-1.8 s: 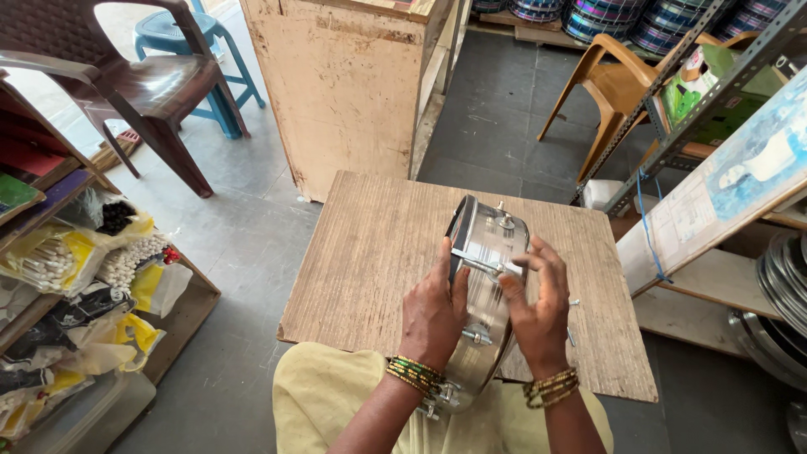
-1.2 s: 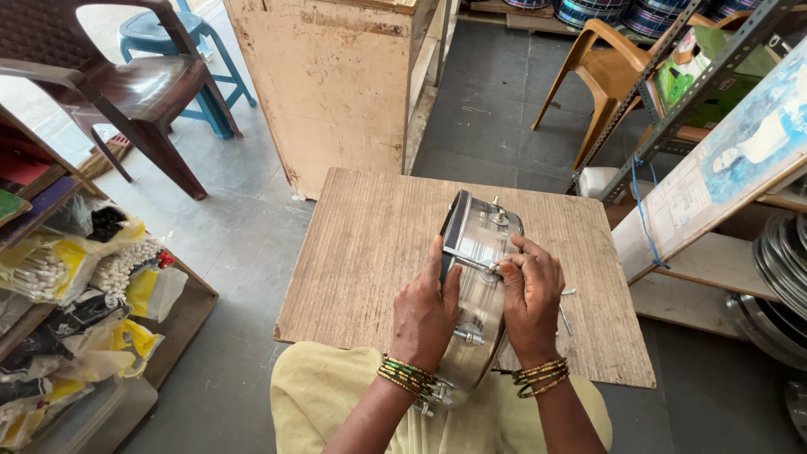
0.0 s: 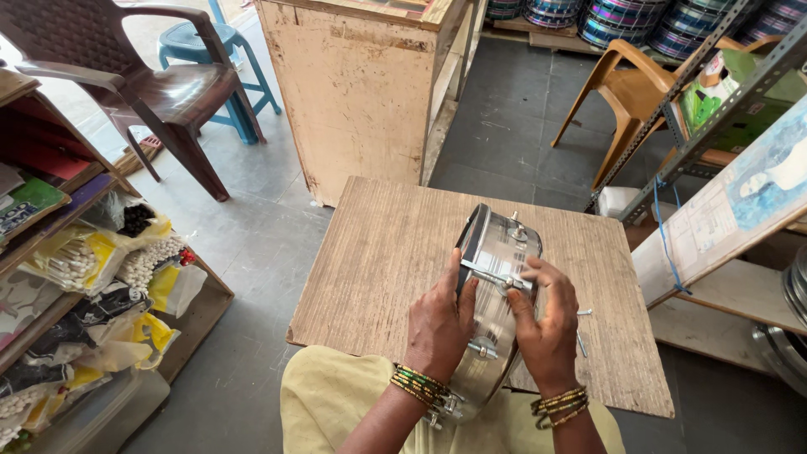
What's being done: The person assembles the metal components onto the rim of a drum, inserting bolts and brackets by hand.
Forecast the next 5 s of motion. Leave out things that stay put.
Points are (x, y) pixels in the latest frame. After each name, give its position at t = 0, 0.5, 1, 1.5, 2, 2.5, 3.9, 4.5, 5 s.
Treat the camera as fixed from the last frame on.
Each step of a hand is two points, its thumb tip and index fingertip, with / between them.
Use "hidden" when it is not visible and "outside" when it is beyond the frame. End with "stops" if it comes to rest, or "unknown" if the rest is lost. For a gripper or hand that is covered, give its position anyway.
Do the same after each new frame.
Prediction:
metal hook bolt: (489, 274) (485, 271) (484, 273) (485, 274) (482, 268) (481, 272) (478, 269) stops
small metal nut: (523, 285) (515, 281) (513, 285) (519, 287) (512, 279) (506, 288) (506, 271) stops
left hand: (474, 281)/(456, 246) (469, 281)/(452, 248) (471, 282)/(452, 249) (470, 282)/(452, 250) (468, 275)/(452, 245) (468, 281)/(451, 248) (462, 278)/(447, 247) (461, 279)/(441, 246) (459, 283)/(439, 250)
right hand: (510, 290)/(523, 277) (507, 285)/(514, 280) (511, 280)/(517, 280) (506, 292)/(522, 278) (508, 277)/(515, 273) (508, 285)/(514, 279) (494, 290)/(508, 272) (493, 287)/(503, 271) (495, 275)/(501, 269)

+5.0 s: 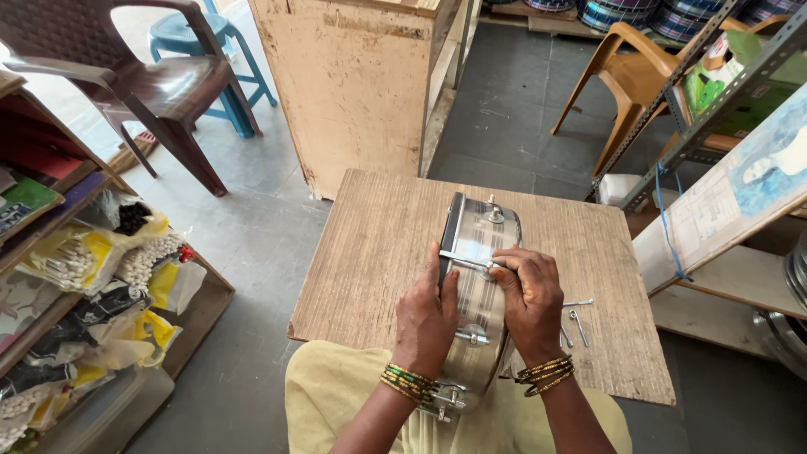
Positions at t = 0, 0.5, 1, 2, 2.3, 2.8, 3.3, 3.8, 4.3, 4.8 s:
steel drum with black rim: (477, 303) (469, 330) (459, 333) (477, 300) (469, 297) (475, 279) (482, 278) (477, 287) (474, 293) (459, 290)
metal hook bolt: (468, 260) (463, 324) (460, 350) stops
metal hook bolt: (580, 329) (580, 329) (580, 329) (580, 329) (580, 329) (580, 329) (578, 323) (588, 270) (472, 251) (443, 253)
small metal nut: (496, 266) (492, 325) (476, 348) stops
left hand: (454, 277)/(434, 243) (466, 249)/(427, 219) (442, 256)/(423, 231) (432, 314)/(424, 270) (426, 313)/(415, 272) (437, 285)/(421, 250) (444, 282)/(432, 241) (449, 276)/(436, 235) (451, 297)/(430, 257) (444, 294)/(425, 252)
right hand: (491, 269)/(496, 263) (491, 330)/(490, 316) (522, 341)/(503, 339) (501, 303)/(482, 302) (494, 313)/(479, 312) (588, 344)/(586, 339) (585, 334)/(586, 335) (586, 280)/(596, 247) (474, 262)/(459, 217) (453, 267)/(429, 236)

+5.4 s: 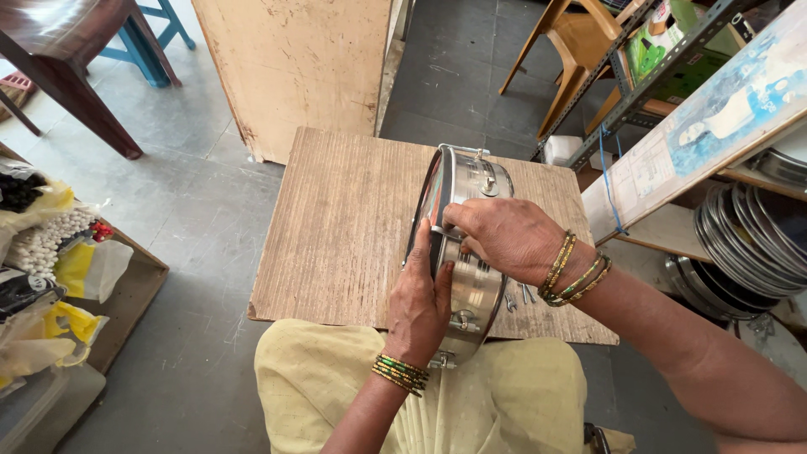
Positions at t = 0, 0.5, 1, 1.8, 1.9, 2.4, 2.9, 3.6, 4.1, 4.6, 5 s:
steel drum with black rim: (464, 260) (471, 258) (475, 251) (481, 243) (479, 241) (494, 242) (479, 245) (474, 240) (477, 240) (479, 244) (478, 251)
metal hook bolt: (444, 233) (454, 237) (475, 237) (478, 238) (477, 237) (499, 228) (492, 233) (478, 231) (482, 232) (482, 232) (480, 239)
small metal nut: (545, 274) (545, 274) (545, 274) (546, 269) (546, 269) (546, 267) (504, 252) (496, 247) stops
left hand: (446, 265)/(419, 220) (450, 266)/(425, 219) (447, 262)/(420, 219) (441, 262)/(415, 222) (440, 261)/(415, 221) (453, 252)/(434, 207) (452, 247)/(428, 218) stops
right hand: (464, 247)/(454, 220) (462, 250)/(463, 232) (559, 221)/(562, 212) (541, 278)/(536, 277) (542, 277)/(538, 278) (551, 267)/(551, 261) (513, 257)/(516, 243) (501, 250)/(502, 237) (499, 254)/(502, 239) (496, 248)/(503, 237) (495, 248)/(503, 240)

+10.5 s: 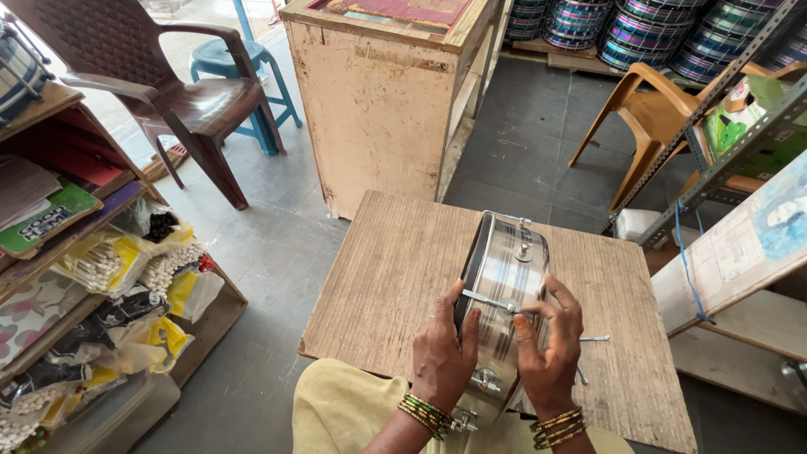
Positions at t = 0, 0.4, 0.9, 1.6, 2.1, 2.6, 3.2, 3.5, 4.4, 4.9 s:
small metal nut: (521, 311) (521, 311) (519, 309) (522, 310) (520, 307) (518, 306) (512, 304) (511, 303) (499, 302) (500, 314)
left hand: (474, 311)/(456, 280) (474, 311)/(456, 280) (474, 312)/(457, 280) (478, 313)/(460, 282) (475, 311)/(457, 279) (472, 309)/(455, 277) (471, 309)/(450, 280) (468, 309)/(449, 276) (474, 247)/(445, 224) (489, 250)/(480, 235)
right hand: (520, 313)/(528, 309) (518, 315)/(524, 310) (516, 309)/(521, 306) (518, 315)/(525, 310) (520, 311)/(527, 305) (516, 310)/(524, 304) (511, 307)/(518, 300) (506, 313)/(516, 300) (503, 307)/(508, 296) (514, 311)/(518, 303)

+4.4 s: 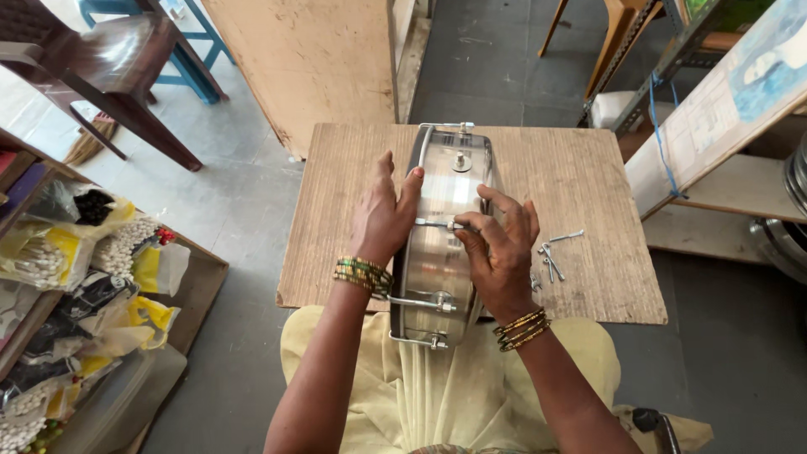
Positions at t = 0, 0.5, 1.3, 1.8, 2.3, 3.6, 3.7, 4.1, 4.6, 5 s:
steel drum with black rim: (444, 237) (454, 233) (466, 224) (457, 231) (454, 242) (449, 274) (451, 275) (449, 273) (445, 253) (449, 240)
metal hook bolt: (436, 223) (458, 227) (443, 277) stops
metal hook bolt: (550, 269) (550, 269) (549, 264) (549, 270) (553, 238) (435, 179) (437, 183) (445, 193) (441, 188) (434, 185)
small metal nut: (456, 226) (469, 231) (455, 281) stops
left hand: (418, 171)/(384, 150) (436, 172)/(426, 156) (437, 164)/(429, 155) (428, 164)/(420, 155) (421, 181)/(413, 169) (438, 217)/(425, 194) (439, 216)/(428, 194) (440, 216)/(413, 172) (422, 207)/(401, 172) (420, 200)/(403, 167)
right hand: (456, 232)/(459, 220) (469, 234)/(472, 225) (548, 270)/(556, 269) (553, 276)/(559, 275) (557, 244)/(557, 220) (447, 185)/(422, 166) (450, 188)/(431, 176) (458, 193)/(435, 179) (561, 208)/(559, 193) (551, 263)/(553, 257)

